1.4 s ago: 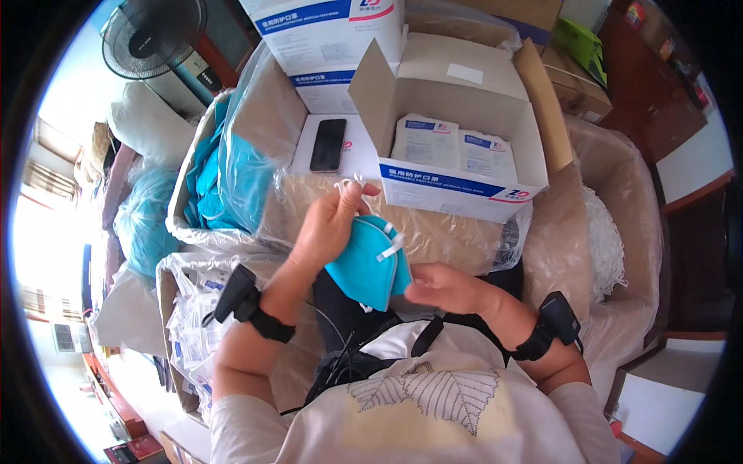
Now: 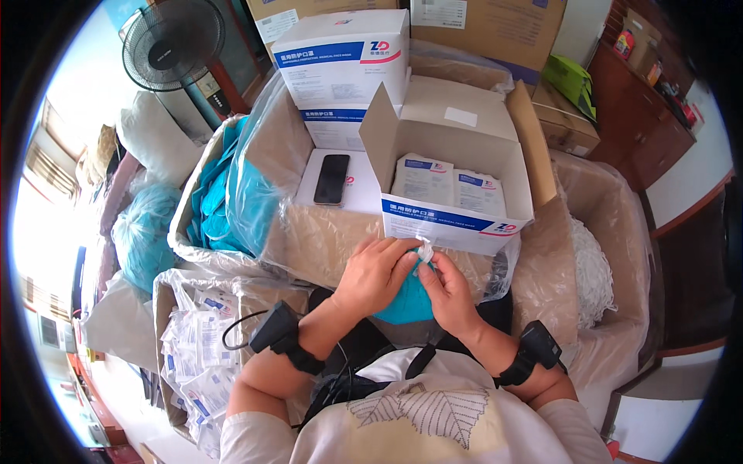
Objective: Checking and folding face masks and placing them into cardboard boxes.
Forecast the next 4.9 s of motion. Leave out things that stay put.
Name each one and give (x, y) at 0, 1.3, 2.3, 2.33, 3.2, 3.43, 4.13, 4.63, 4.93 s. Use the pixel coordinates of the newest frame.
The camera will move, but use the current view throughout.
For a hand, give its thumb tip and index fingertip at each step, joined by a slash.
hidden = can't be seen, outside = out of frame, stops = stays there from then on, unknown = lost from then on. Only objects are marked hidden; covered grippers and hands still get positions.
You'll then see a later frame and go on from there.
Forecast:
stack of teal face masks: (406, 302) (371, 307) (317, 251) (319, 249) (376, 306) (376, 304) (381, 274) (413, 264) (412, 263)
bunch of white elastic straps: (425, 252) (394, 282) (440, 195) (429, 193) (405, 264) (409, 279) (404, 289) (443, 295) (440, 300)
left hand: (412, 260)/(412, 245) (389, 261)/(382, 261) (323, 183)/(341, 215) (330, 185)/(348, 217) (392, 247)/(390, 246) (400, 252)/(389, 255) (404, 221)/(394, 227) (438, 209)/(427, 215) (435, 214)/(426, 216)
right hand: (418, 272)/(411, 261) (400, 292)/(406, 285) (433, 225)/(428, 209) (419, 219)/(417, 201) (391, 279)/(386, 259) (414, 293)/(417, 286) (408, 314)/(415, 303) (449, 316)/(451, 300) (445, 314)/(449, 300)

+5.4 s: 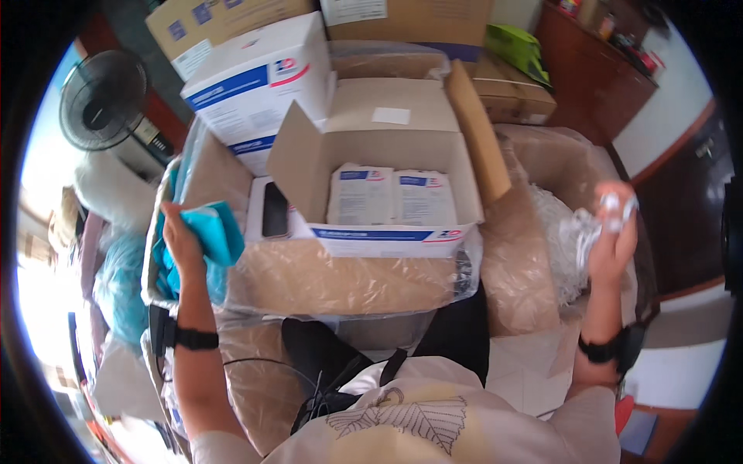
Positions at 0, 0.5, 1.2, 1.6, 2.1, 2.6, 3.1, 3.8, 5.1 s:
stack of teal face masks: (215, 232) (235, 262) hidden hidden hidden hidden hidden hidden hidden
white mask packets: (361, 195) (361, 195) (361, 195) (361, 195) (364, 206) (363, 204) (361, 205) (367, 183) (342, 361)
left hand: (164, 204)/(186, 211) (206, 253)/(232, 248) (221, 229)/(218, 216) (352, 259)/(349, 247) (344, 335)/(343, 334) (329, 395)/(332, 401) (313, 411)/(318, 417) (332, 253)/(345, 252) (361, 311)/(360, 316)
right hand: (604, 210)/(601, 192) (579, 201)/(577, 194) (432, 211)/(431, 204) (400, 213)/(411, 228) (382, 203)/(394, 209) (385, 201)/(394, 207) (380, 197)/(387, 203) (382, 166)/(392, 167) (371, 319)/(379, 312)

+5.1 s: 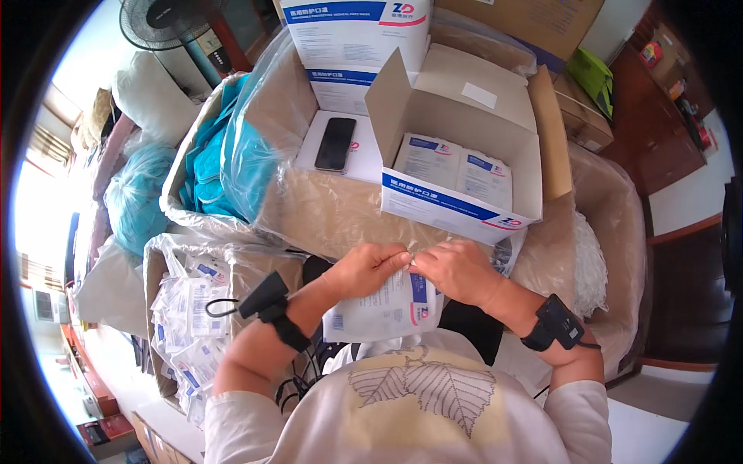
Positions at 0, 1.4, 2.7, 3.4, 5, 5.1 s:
white mask packets: (381, 306) (357, 272) (213, 249) (220, 303) hidden hidden
pair of teal face masks with white straps: hidden (526, 149) (542, 152) (493, 174) (453, 265) (451, 263)
left hand: (411, 261)/(404, 267) (325, 218)/(326, 221) (160, 241)/(168, 238) (244, 339)/(229, 318) (365, 196)/(359, 169) (364, 197)/(360, 173)
right hand: (418, 271)/(427, 267) (550, 150)/(544, 143) (568, 187)/(554, 172) (529, 199)/(518, 187) (484, 264)/(474, 266) (483, 263)/(474, 265)

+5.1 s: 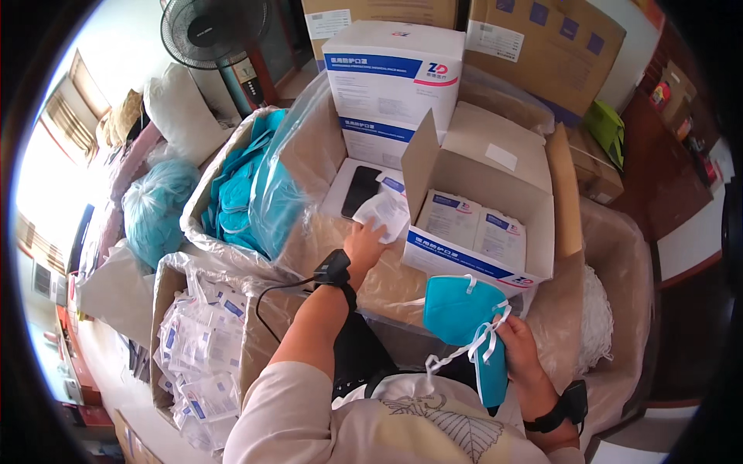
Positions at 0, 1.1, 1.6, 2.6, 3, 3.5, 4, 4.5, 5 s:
pair of teal face masks with white straps: (467, 319) (411, 288) (422, 336) (416, 332) (402, 346) (391, 349) (339, 308) (321, 296) (321, 272)
left hand: (386, 248)/(384, 224) (391, 282)/(403, 280) (408, 334)/(419, 326) (411, 325)/(422, 299) (436, 291)/(432, 286) (445, 296)/(433, 295) (397, 236)/(381, 262) (403, 233)/(377, 244) (406, 202)/(382, 206)
right hand: (497, 320)/(487, 321) (490, 322)/(479, 324) (459, 318)/(442, 321) (436, 330)/(445, 319) (419, 331)/(418, 328) (411, 334)/(408, 315) (424, 347)/(413, 360) (417, 315)/(407, 322) (413, 324)/(398, 351)

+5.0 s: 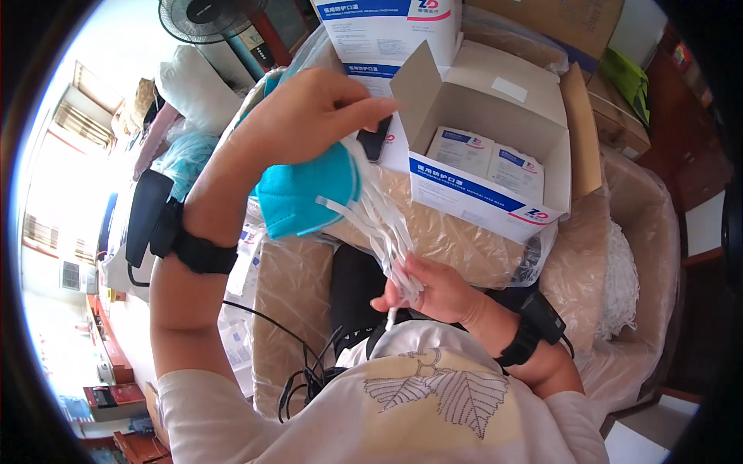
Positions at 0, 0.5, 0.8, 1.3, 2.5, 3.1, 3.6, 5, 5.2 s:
pair of teal face masks with white straps: (308, 191) (377, 323) (387, 320) (402, 320) (333, 333) (369, 312) (395, 305) (364, 310) (368, 307)
left hand: (383, 111)/(364, 122) (432, 301)/(456, 245) (430, 293)/(448, 256) (446, 291)/(462, 243) (394, 318)/(386, 319) (406, 254)/(402, 275) (417, 244)/(408, 257) (405, 270)/(395, 268) (413, 270)/(408, 245)
right hand: (412, 253)/(396, 283) (429, 279)/(427, 281) (450, 270)/(455, 271) (438, 273)/(436, 270) (460, 326)/(469, 331) (422, 265)/(417, 265) (407, 270)/(419, 276) (430, 268)/(431, 275) (433, 275)/(435, 277)

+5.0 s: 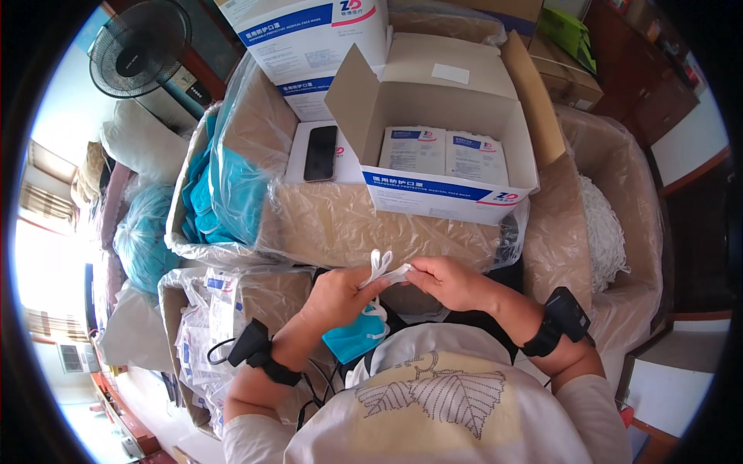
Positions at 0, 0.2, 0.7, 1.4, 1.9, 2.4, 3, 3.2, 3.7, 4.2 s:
pair of teal face masks with white straps: (355, 335) (358, 331) (376, 346) (341, 368) (305, 377) (348, 322) (384, 291) (395, 288) (379, 312) (368, 319)
left hand: (385, 286)/(375, 285) (392, 284)/(381, 260) (409, 301)/(411, 284) (390, 345)/(396, 339) (342, 350)/(349, 346) (340, 247)/(347, 230) (338, 240)/(347, 232) (356, 254)/(343, 231) (386, 271)/(376, 274) (385, 280)/(370, 279)
right hand: (409, 278)/(411, 283) (413, 283)/(417, 284) (419, 286)/(418, 286) (427, 339)/(431, 342) (505, 361)/(516, 363) (428, 289)/(430, 287) (392, 273)/(387, 265) (406, 265)/(399, 255) (426, 268)/(420, 275) (386, 296)/(385, 291)

